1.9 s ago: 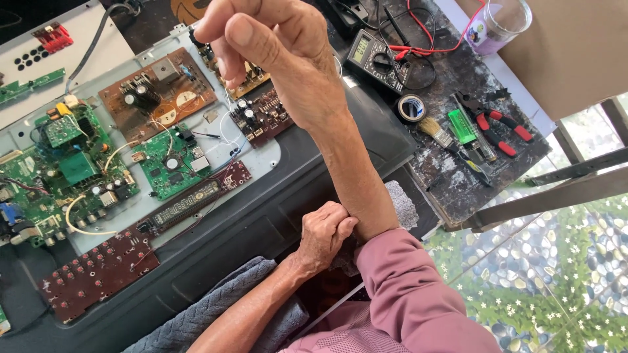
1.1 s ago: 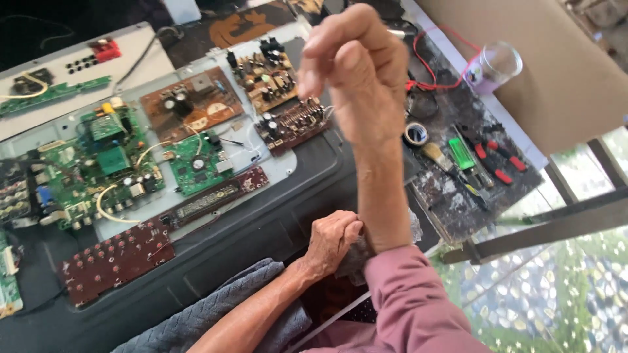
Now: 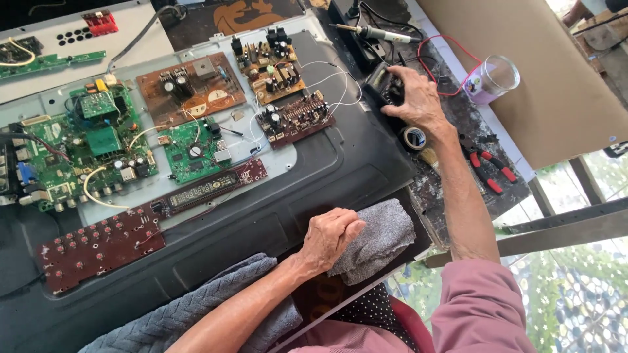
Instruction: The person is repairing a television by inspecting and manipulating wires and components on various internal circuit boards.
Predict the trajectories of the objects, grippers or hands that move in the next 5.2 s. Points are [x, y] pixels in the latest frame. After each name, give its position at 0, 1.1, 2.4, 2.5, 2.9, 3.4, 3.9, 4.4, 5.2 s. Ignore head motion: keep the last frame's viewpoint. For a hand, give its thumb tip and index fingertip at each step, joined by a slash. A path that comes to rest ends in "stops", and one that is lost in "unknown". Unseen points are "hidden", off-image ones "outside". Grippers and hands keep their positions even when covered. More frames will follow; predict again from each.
thin white looped wire: [345, 80] [345, 80] [345, 80] [345, 80] [345, 80] [343, 77] [342, 77] [340, 74] [329, 71]
right hand: [384, 111]/[389, 67] [384, 105]/[392, 67] [358, 30]/[360, 18] [353, 35]/[353, 29] [346, 59]/[345, 60] [350, 70]/[347, 71] [349, 76]/[344, 71] [345, 74]/[342, 67] [334, 73]/[334, 69]

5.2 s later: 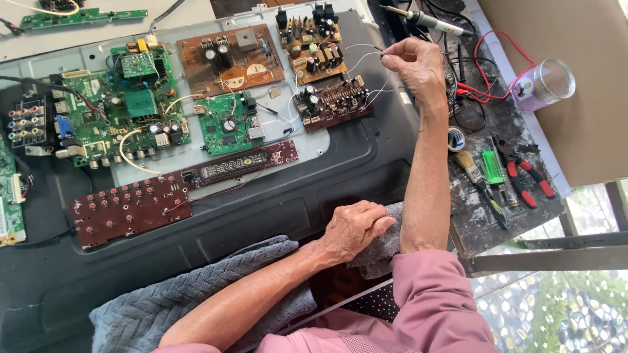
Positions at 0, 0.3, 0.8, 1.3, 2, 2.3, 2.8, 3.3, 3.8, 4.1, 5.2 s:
thin white looped wire: [379, 59] [374, 62] [377, 60] [378, 60] [389, 70] stops
right hand: [382, 61]/[382, 57] [378, 63]/[376, 61] [383, 61]/[380, 54] [388, 63]/[380, 55] [392, 37]/[392, 50] [423, 52]/[417, 73] outside/[516, 349] outside/[542, 351] outside outside/[552, 351] [504, 338]/[471, 299]

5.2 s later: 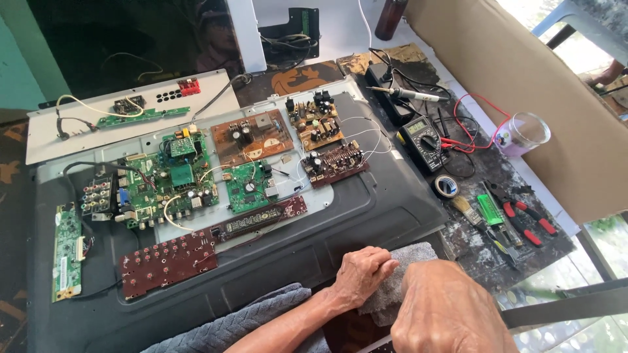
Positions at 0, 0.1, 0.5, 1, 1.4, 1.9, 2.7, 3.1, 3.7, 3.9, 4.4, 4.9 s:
right hand: [476, 344]/[453, 316] [462, 320]/[443, 299] [482, 348]/[453, 321] [488, 344]/[447, 323] [337, 151]/[338, 148] [319, 167]/[318, 160] [317, 167]/[311, 153] [315, 167]/[309, 154] [313, 161]/[309, 151] [313, 160]/[309, 150] [314, 157]/[310, 149] [314, 163]/[310, 158]

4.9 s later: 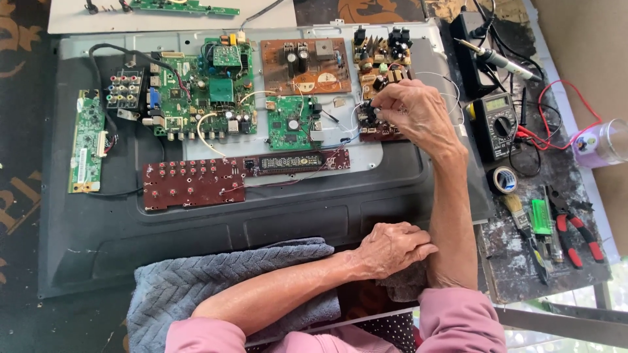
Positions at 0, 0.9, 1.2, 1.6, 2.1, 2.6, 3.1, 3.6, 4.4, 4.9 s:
right hand: [377, 114]/[375, 107] [379, 110]/[374, 107] [379, 108]/[374, 107] [380, 102]/[379, 101] [376, 100]/[375, 100] [377, 102]/[379, 98] stops

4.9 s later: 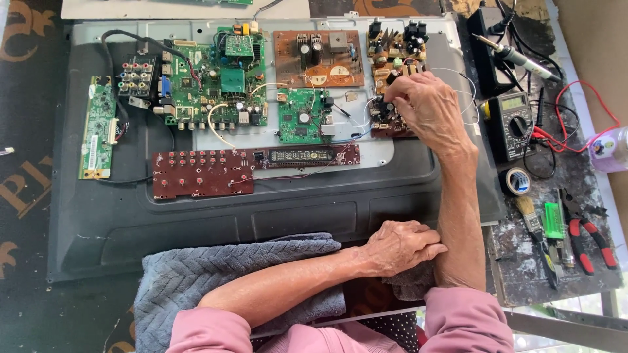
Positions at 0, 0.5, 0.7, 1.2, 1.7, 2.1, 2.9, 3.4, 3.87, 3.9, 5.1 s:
right hand: [395, 98]/[391, 98] [397, 102]/[391, 102] [397, 105]/[392, 104] [391, 111]/[389, 103] [396, 104]/[394, 99] [394, 97]/[387, 97] [383, 102]/[395, 100] [380, 107]/[393, 111] [384, 101]/[394, 110] stops

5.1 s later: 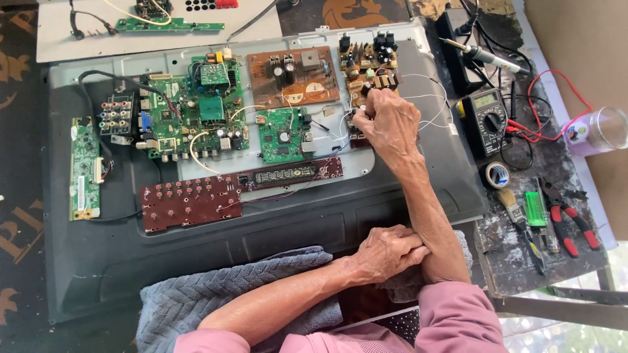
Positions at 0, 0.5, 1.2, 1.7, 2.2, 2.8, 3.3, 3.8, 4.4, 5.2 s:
thin white looped wire: [440, 99] [440, 99] [440, 99] [425, 97] [412, 97] [405, 102] [411, 101] [402, 100] stops
right hand: [362, 113]/[374, 118] [363, 112]/[371, 117] [358, 111]/[373, 119] [422, 82]/[422, 83] [413, 96]/[415, 95] [405, 99]/[405, 101] [412, 99]/[410, 98] [406, 101]/[405, 103] stops

